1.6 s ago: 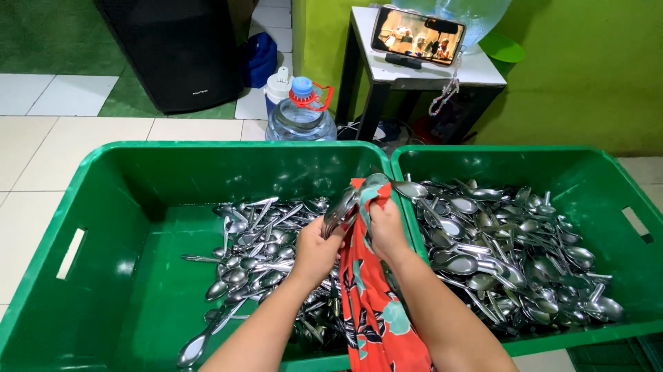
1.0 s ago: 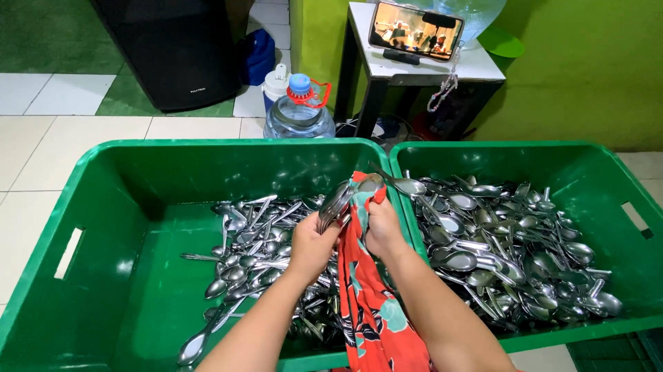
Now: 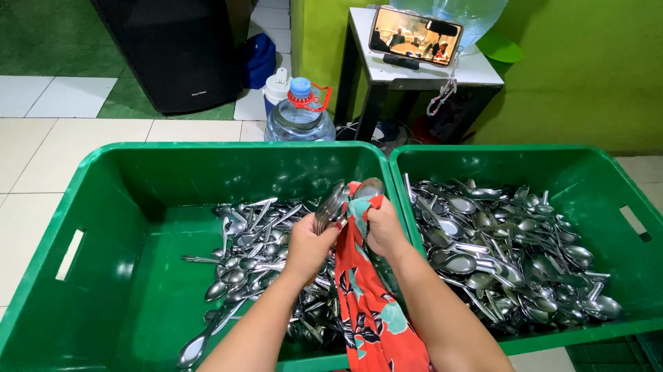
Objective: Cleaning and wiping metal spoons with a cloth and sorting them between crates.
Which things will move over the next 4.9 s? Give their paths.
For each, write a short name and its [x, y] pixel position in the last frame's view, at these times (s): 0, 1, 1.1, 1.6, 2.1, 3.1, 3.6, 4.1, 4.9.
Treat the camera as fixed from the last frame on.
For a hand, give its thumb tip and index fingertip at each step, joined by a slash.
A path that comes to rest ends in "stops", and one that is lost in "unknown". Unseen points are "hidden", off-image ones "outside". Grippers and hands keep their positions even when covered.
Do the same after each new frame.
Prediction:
red floral cloth: [369, 295] [380, 290] [380, 290] [376, 289] [369, 301] [368, 298] [384, 289] [369, 291] [374, 289]
bunch of metal spoons: [328, 209] [333, 209] [333, 208] [341, 213] [337, 209] [325, 209] [314, 205] [334, 211] [340, 220]
metal spoon: [365, 192] [357, 210] [357, 210] [360, 210] [363, 191] [374, 179] hidden hidden hidden
metal spoon: hidden hidden hidden hidden hidden hidden hidden [347, 206] [361, 204]
left hand: [338, 228]/[334, 233] [341, 231]/[339, 233] [340, 230]/[338, 233] [346, 232]/[345, 236] [340, 230]/[340, 229] [346, 218]/[335, 227] [317, 216]/[333, 212] [342, 221]/[344, 228] [353, 234]/[352, 238]
right hand: [351, 211]/[355, 198] [379, 187]/[381, 183] [391, 194]/[384, 194] [387, 201]/[376, 204] [358, 209]/[355, 211] [347, 222]/[347, 205] [398, 189]/[393, 189] [358, 209]/[354, 204] [372, 200]/[362, 193]

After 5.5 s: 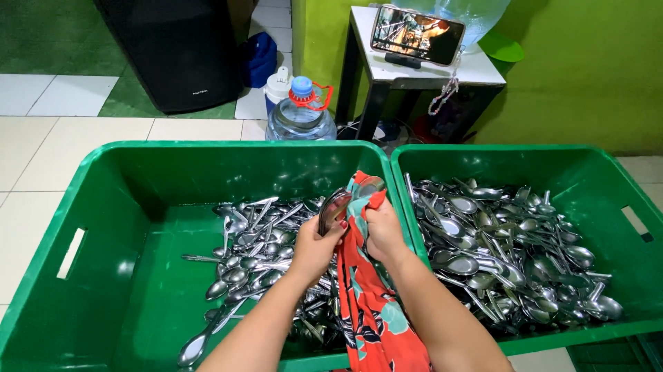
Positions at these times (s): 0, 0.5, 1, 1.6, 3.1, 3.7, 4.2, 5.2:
red floral cloth: [371, 289] [376, 289] [375, 290] [368, 292] [386, 290] [368, 291] [375, 288] [376, 287]
metal spoon: [364, 193] [354, 212] [357, 210] [357, 194] [438, 208] hidden hidden hidden
left hand: [344, 225]/[343, 231] [342, 225]/[341, 232] [343, 226]/[341, 233] [339, 229]/[340, 233] [320, 219]/[332, 217] [344, 223]/[345, 230] [343, 221]/[345, 231] [342, 226]/[340, 234]
right hand: [354, 216]/[359, 194] [367, 193]/[371, 182] [383, 188]/[378, 192] [366, 200]/[358, 196] [404, 192]/[394, 192] [347, 218]/[347, 215] [385, 193]/[375, 202] [365, 200]/[373, 181]

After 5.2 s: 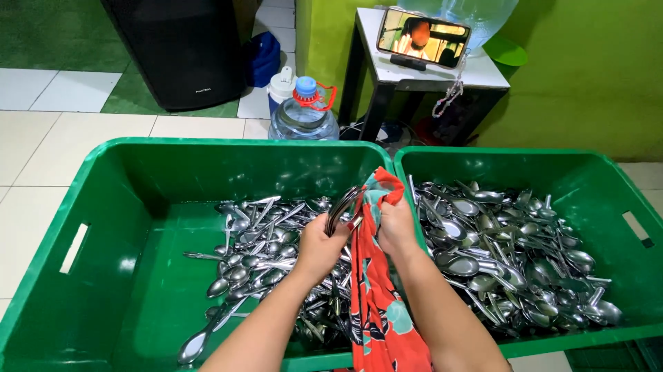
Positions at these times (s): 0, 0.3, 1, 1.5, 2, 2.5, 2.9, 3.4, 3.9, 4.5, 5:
red floral cloth: [378, 287] [382, 287] [376, 289] [370, 298] [370, 288] [369, 294] [384, 288] [372, 290] [378, 288] [373, 288] [378, 289]
bunch of metal spoons: [340, 211] [335, 209] [338, 213] [338, 209] [335, 210] [326, 206] [326, 200] [343, 210] [343, 215] stops
metal spoon: [357, 214] [358, 215] [359, 208] [360, 189] [386, 185] [379, 179] [418, 196] hidden hidden hidden hidden
metal spoon: hidden hidden hidden hidden hidden hidden hidden hidden [361, 216] [368, 193] [361, 218]
left hand: [345, 225]/[342, 234] [342, 223]/[340, 231] [347, 226]/[342, 236] [339, 225]/[335, 234] [354, 223]/[343, 229] [351, 221]/[337, 226] [325, 214]/[339, 216] [350, 225]/[349, 233] [352, 222]/[352, 233] [347, 227]/[347, 238] [354, 229]/[351, 241]
right hand: [368, 200]/[377, 181] [376, 194]/[380, 185] [385, 197]/[374, 192] [350, 212]/[343, 203] [376, 199]/[373, 193] [347, 215]/[347, 199] [396, 189]/[386, 192] [356, 214]/[358, 215] [386, 194]/[375, 201] [354, 211]/[356, 193] [370, 195]/[380, 180]

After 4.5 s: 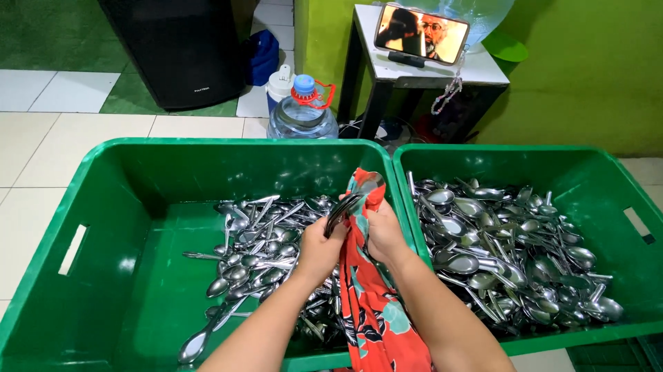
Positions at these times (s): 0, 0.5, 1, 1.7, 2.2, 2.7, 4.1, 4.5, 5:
bunch of metal spoons: [340, 213] [343, 215] [341, 213] [340, 213] [328, 210] [325, 208] [336, 209] [344, 217] [336, 211]
metal spoon: [366, 192] [358, 217] [360, 211] [359, 189] [377, 183] [370, 177] hidden hidden hidden
metal spoon: hidden hidden hidden hidden hidden hidden [352, 218] [364, 201] [362, 190]
left hand: [344, 226]/[345, 238] [351, 229]/[348, 240] [346, 229]/[342, 241] [343, 228]/[342, 237] [344, 222]/[341, 222] [349, 214]/[339, 225] [339, 219]/[346, 225] [353, 227]/[355, 240] [340, 222]/[347, 225]
right hand: [351, 210]/[353, 192] [367, 194]/[377, 179] [386, 184]/[384, 184] [356, 210]/[354, 195] [366, 198]/[366, 192] [351, 221]/[352, 209] [376, 198]/[368, 212] [376, 198]/[366, 203] [348, 218]/[345, 209]

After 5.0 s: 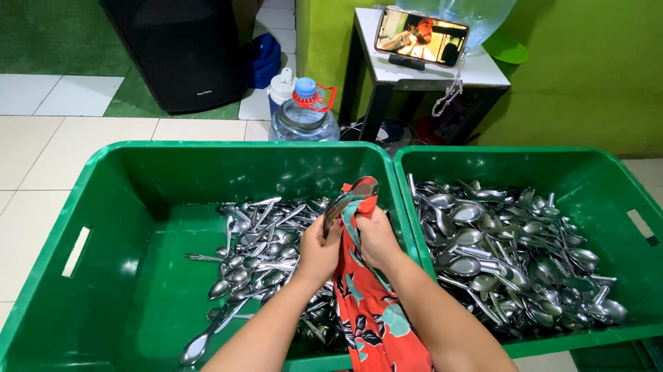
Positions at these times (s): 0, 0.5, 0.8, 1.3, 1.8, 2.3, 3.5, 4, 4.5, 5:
red floral cloth: [369, 296] [372, 290] [376, 288] [374, 287] [367, 298] [369, 291] [379, 285] [370, 288] stops
bunch of metal spoons: [336, 212] [343, 215] [341, 213] [338, 213] [338, 212] [332, 209] [316, 197] [341, 203] [332, 204] [341, 214]
metal spoon: [362, 190] [372, 193] [355, 215] [356, 208] [358, 191] [377, 188] hidden hidden hidden hidden
metal spoon: hidden hidden hidden hidden hidden hidden hidden [351, 197] [350, 220] [366, 197]
left hand: [340, 222]/[347, 226] [349, 229]/[349, 239] [344, 227]/[345, 238] [340, 226]/[344, 235] [338, 227]/[343, 234] [340, 224]/[344, 226] [318, 214]/[333, 211] [338, 217]/[348, 222] [333, 215]/[345, 226] [347, 230]/[349, 232]
right hand: [348, 218]/[345, 209] [361, 207]/[365, 191] [371, 193]/[375, 181] [383, 194]/[377, 188] [354, 211]/[350, 200] [372, 199]/[369, 200] [387, 184]/[381, 192] [364, 208]/[361, 218] [378, 199]/[372, 208] [370, 204]/[368, 207]

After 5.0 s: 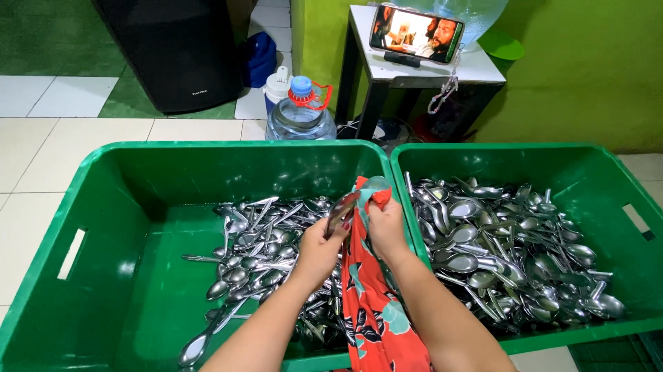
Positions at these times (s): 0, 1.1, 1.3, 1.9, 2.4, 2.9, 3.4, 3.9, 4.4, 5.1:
bunch of metal spoons: [340, 214] [339, 210] [338, 210] [339, 217] [337, 216] [335, 209] [330, 211] [325, 206] [330, 202] [337, 205]
metal spoon: [365, 196] [355, 209] [356, 209] [359, 209] [364, 191] [366, 188] [377, 186] [381, 185] hidden hidden
left hand: [346, 230]/[348, 231] [348, 228]/[344, 237] [348, 226]/[344, 235] [346, 229]/[346, 239] [343, 226]/[346, 230] [339, 218]/[345, 231] [347, 222]/[342, 228] [341, 217]/[335, 229] [326, 216]/[342, 226] [334, 218]/[344, 232]
right hand: [369, 204]/[367, 206] [373, 194]/[376, 179] [377, 184]/[373, 180] [391, 195]/[380, 190] [372, 202]/[361, 196] [364, 203]/[357, 201] [365, 197]/[364, 198] [347, 207]/[347, 209] [392, 188]/[384, 195] [370, 206]/[361, 217]

